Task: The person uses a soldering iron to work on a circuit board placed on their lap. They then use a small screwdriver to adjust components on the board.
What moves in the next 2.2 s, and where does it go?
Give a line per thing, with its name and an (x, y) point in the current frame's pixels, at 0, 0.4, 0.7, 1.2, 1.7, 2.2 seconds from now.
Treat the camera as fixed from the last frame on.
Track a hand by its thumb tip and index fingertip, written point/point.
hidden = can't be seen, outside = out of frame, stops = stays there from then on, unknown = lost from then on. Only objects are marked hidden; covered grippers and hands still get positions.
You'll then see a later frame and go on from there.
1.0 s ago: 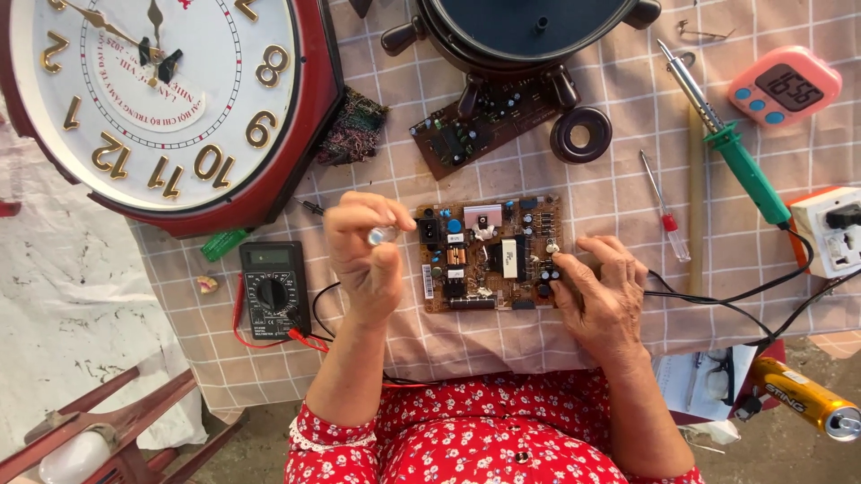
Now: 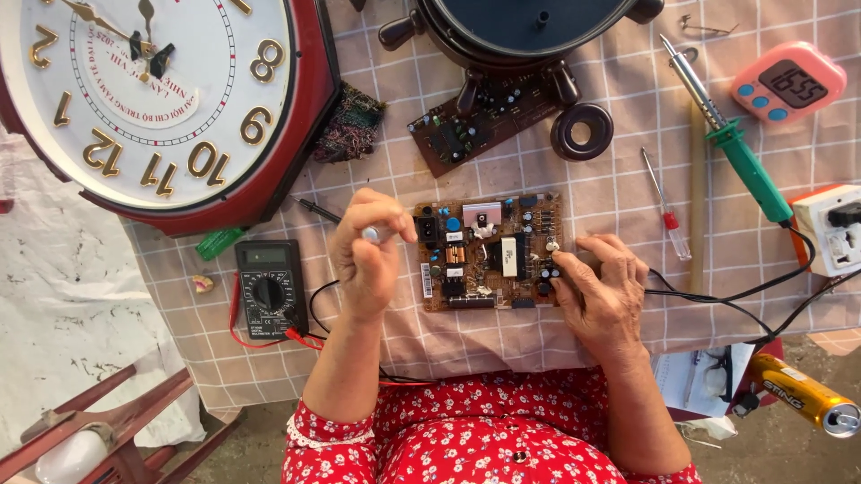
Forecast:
left hand: (362, 253)/(389, 224) (351, 248)/(391, 229) (370, 253)/(380, 230) (363, 254)/(393, 218) (380, 242)/(418, 230) (344, 236)/(381, 228)

